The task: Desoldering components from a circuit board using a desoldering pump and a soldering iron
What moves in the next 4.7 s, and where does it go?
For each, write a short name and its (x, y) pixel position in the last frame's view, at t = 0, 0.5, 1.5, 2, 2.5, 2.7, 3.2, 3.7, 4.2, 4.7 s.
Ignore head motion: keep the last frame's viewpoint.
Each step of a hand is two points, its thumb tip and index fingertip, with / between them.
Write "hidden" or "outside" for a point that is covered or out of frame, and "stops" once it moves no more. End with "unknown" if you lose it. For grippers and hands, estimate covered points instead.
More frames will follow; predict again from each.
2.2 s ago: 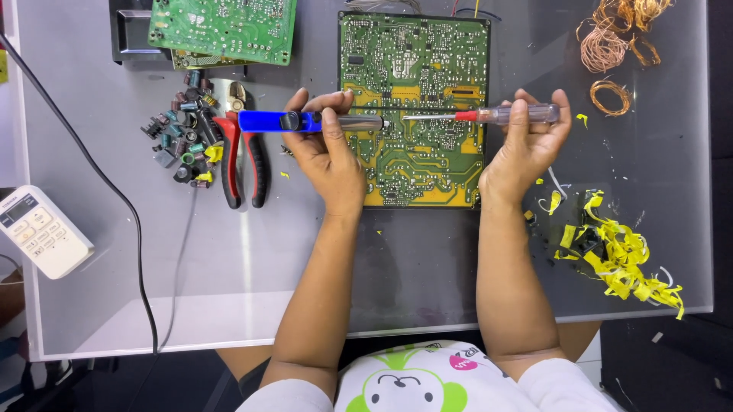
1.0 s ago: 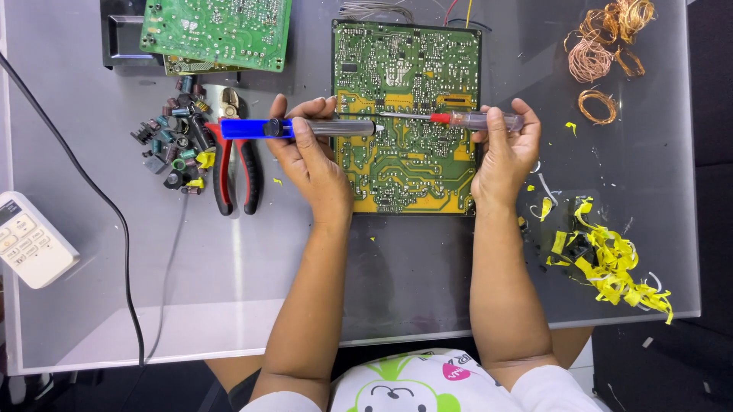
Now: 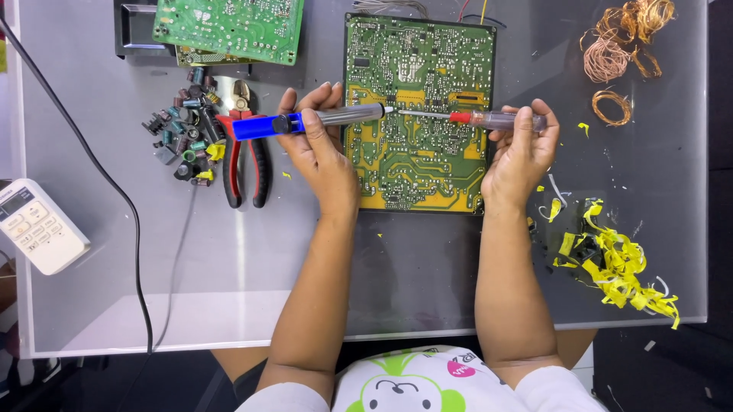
blue and silver desoldering pump: (312, 120) (314, 126) (310, 127) (319, 108) (331, 102) (336, 102) stops
screwdriver with clear and red handle: (471, 118) (473, 116) (479, 107) (469, 112) (476, 105) (465, 111) (469, 107) (472, 110) (464, 113) (478, 104)
left hand: (307, 115)/(292, 94) (305, 119)/(300, 96) (270, 120)/(282, 84) (323, 99)/(296, 85) (330, 98)/(293, 96) (332, 100)/(292, 97) (319, 103)/(302, 99) (323, 96)/(327, 116) (266, 122)/(319, 92) (360, 129)/(380, 148)

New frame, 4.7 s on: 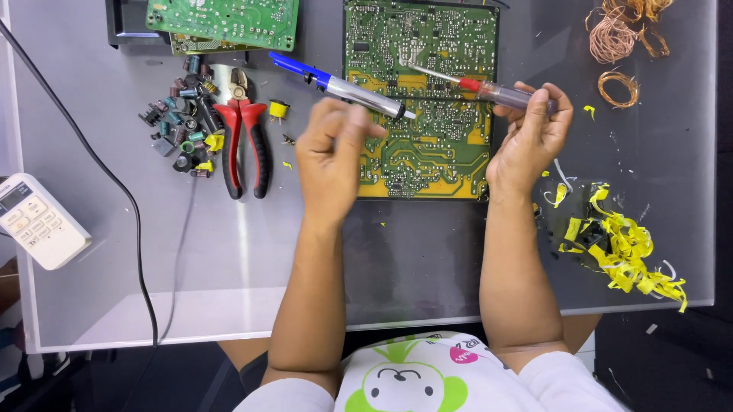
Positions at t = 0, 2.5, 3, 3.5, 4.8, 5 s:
screwdriver with clear and red handle: (482, 88) hidden (519, 111) hidden (489, 82) (489, 82)
right hand: (544, 95)/(545, 89) (528, 103)/(539, 96) (523, 104)/(535, 93) (531, 101)/(544, 89) (547, 89)/(547, 79) (546, 93)/(543, 85)

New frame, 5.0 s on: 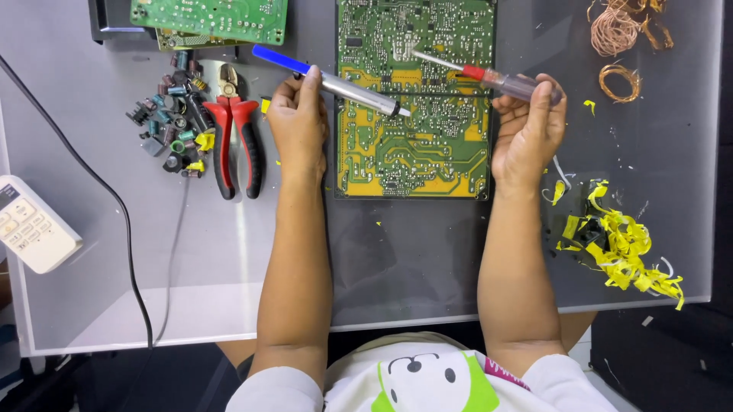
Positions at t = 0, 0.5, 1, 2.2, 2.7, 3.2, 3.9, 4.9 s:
blue and silver desoldering pump: (329, 81) (302, 69) (299, 66) (306, 52) (312, 54) (317, 52) (323, 50) (268, 84)
screwdriver with clear and red handle: (487, 76) (486, 77) (490, 72) (485, 71) (484, 73) (485, 75) (486, 81) (481, 90)
left hand: (312, 69)/(308, 92) (287, 67)/(285, 74) (289, 57)/(269, 42) (326, 49)/(299, 39) (335, 51)/(300, 33) (342, 51)/(307, 28) (350, 50)/(319, 24) (207, 74)/(282, 87)

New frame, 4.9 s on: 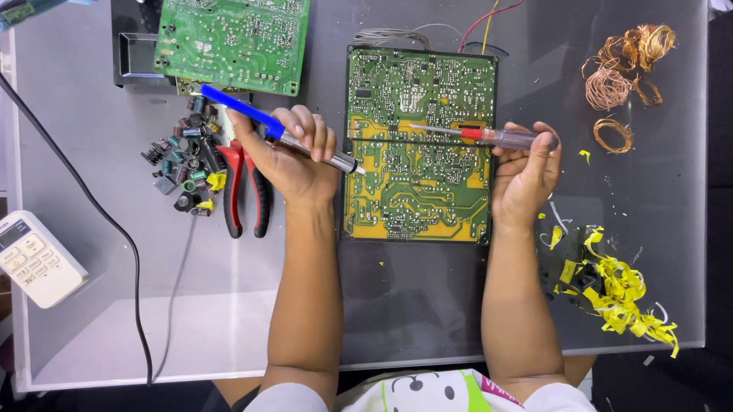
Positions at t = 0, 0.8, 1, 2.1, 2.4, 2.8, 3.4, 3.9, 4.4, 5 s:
blue and silver desoldering pump: (284, 133) (300, 110) (298, 111) (303, 158) (310, 180) (322, 198) (307, 162) (322, 162) (337, 168) (355, 177)
screwdriver with clear and red handle: (484, 135) (479, 139) (477, 140) (493, 146) (493, 172) (484, 207) (482, 204) (473, 212) (486, 208) (482, 209)
left hand: (226, 123)/(297, 137) (309, 109)/(307, 84) (306, 112)/(306, 84) (220, 163)/(316, 172) (232, 171)/(321, 192) (233, 200)/(338, 213) (272, 151)/(306, 126) (339, 157)/(331, 135) (349, 167)/(349, 142) (357, 178)/(372, 153)
right hand: (550, 138)/(541, 128) (542, 137)/(533, 127) (541, 137)/(532, 128) (559, 155)/(555, 144) (551, 191)/(551, 179) (524, 235)/(532, 220) (517, 230)/(527, 218) (517, 233)/(524, 221) (528, 231)/(533, 222) (522, 236)/(528, 225)

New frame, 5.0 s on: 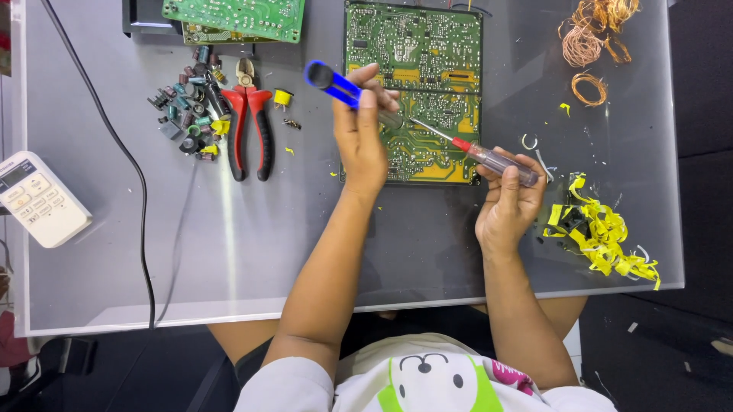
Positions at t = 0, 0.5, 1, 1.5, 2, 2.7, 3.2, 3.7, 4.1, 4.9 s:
blue and silver desoldering pump: (357, 98) (311, 113) (306, 103) (338, 99) (354, 100) (305, 110) (308, 103) (344, 100) (322, 99) (295, 110)
screwdriver with clear and red handle: (474, 150) (463, 153) (462, 153) (467, 153) (466, 153) (462, 153) (458, 153) (467, 151) (462, 153) (453, 152)
left hand: (360, 98)/(374, 75) (254, 102)/(323, 120) (273, 92)/(299, 69) (341, 93)/(341, 67) (364, 94)/(359, 67) (270, 89)/(300, 65) (281, 95)/(293, 66) (355, 95)/(341, 65) (319, 93)/(322, 68) (264, 93)/(268, 67)
right hand: (512, 169)/(517, 161) (500, 172)/(509, 163) (499, 173)/(508, 162) (508, 169)/(512, 161) (506, 170)/(510, 160) (500, 173)/(506, 163) (494, 175)/(504, 164) (507, 170)/(511, 161) (501, 173)/(506, 163) (491, 176)/(499, 164)

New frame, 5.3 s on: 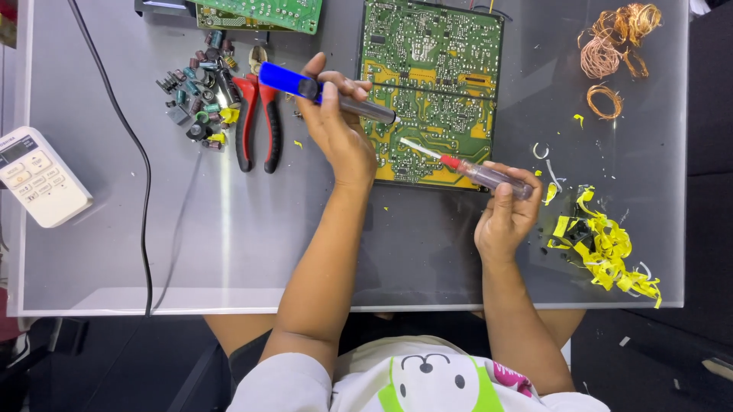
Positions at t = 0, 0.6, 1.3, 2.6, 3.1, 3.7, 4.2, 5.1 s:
blue and silver desoldering pump: (329, 95) (337, 93) (299, 105) (315, 101) (302, 105) (308, 95) (355, 94) (303, 105)
screwdriver with clear and red handle: (466, 167) (480, 155) (457, 146) (450, 145) (457, 141) (459, 138) (456, 139) (442, 123)
left hand: (326, 88)/(321, 61) (338, 85)/(333, 59) (270, 85)/(271, 55) (273, 100)/(324, 87) (271, 85)/(278, 57) (304, 86)/(282, 60) (369, 91)/(344, 53) (266, 77)/(270, 50)
right hand: (504, 186)/(512, 176) (525, 174)/(526, 166) (501, 158)/(504, 150) (492, 162)/(500, 152) (498, 161)/(505, 150) (495, 160)/(503, 150) (494, 159)/(502, 150) (478, 145)/(487, 135)

